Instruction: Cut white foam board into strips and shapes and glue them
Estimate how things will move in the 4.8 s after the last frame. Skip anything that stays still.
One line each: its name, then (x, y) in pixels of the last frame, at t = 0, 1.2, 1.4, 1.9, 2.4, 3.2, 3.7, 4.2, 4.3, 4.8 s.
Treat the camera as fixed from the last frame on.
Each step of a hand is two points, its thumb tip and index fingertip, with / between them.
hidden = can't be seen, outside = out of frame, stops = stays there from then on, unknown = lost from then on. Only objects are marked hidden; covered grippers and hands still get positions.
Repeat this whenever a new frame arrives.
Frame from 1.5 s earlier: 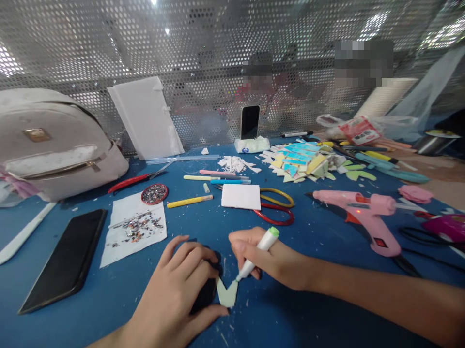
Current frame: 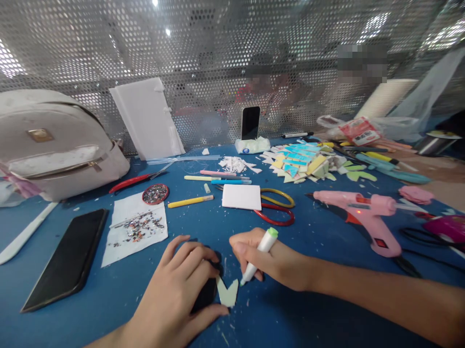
white marker with green end: (259, 255) (258, 262) (257, 266) (255, 263) (258, 263) (259, 257) stops
left hand: (233, 310)/(221, 281) (234, 309)/(221, 280) (233, 309)/(221, 280) (233, 308)/(221, 279) (235, 309)/(221, 280) (233, 310)/(223, 281) (235, 310)/(223, 281) (228, 296)/(229, 272) stops
right hand: (229, 244)/(249, 275) (226, 259)/(246, 276) (226, 269)/(244, 278) (224, 264)/(245, 273) (226, 260)/(246, 276) (228, 249)/(248, 274) stops

